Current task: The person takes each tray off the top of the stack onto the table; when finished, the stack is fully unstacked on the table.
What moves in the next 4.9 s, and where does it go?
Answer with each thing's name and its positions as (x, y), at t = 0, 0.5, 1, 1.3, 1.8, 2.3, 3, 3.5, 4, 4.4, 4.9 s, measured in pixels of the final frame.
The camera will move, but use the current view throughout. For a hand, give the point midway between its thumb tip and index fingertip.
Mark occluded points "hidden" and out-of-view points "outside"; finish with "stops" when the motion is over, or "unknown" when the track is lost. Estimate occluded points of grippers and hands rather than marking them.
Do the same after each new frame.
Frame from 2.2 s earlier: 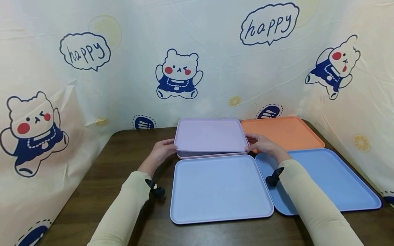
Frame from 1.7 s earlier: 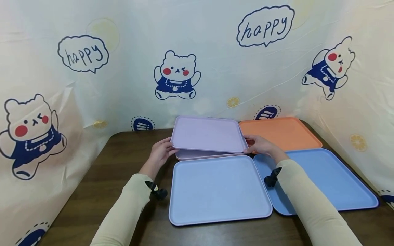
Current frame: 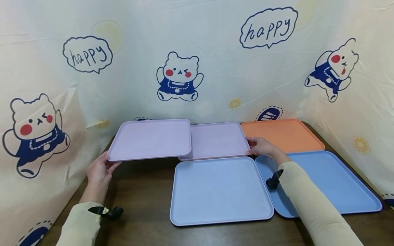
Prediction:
light purple tray: (152, 139) (138, 142) (136, 146) (138, 147) (142, 147) (143, 146) stops
left hand: (103, 151) (87, 159) (88, 159) (91, 159) (95, 160) (99, 162) (103, 161) (105, 162) (103, 158) (116, 150) (144, 145)

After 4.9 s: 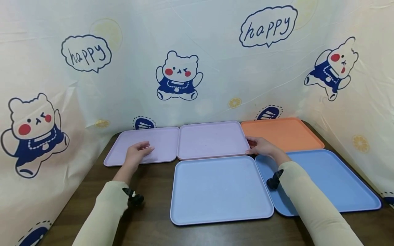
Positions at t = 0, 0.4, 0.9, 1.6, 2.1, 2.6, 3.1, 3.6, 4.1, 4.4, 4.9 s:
light purple tray: (213, 139) (213, 139) (213, 139) (213, 139) (213, 139) (213, 139) (212, 138) (212, 137) (210, 136) (202, 136) (184, 138)
left hand: (144, 144) (165, 143) (173, 144) (173, 148) (173, 149) (173, 148) (172, 146) (172, 143) (168, 140) (160, 141) (137, 146)

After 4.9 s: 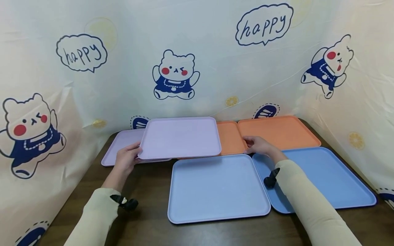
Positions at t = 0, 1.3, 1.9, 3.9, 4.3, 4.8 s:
light purple tray: (181, 137) (121, 178) (120, 191) (124, 193) stops
left hand: (135, 145) (64, 192) (61, 204) (73, 207) (72, 208) (74, 203)

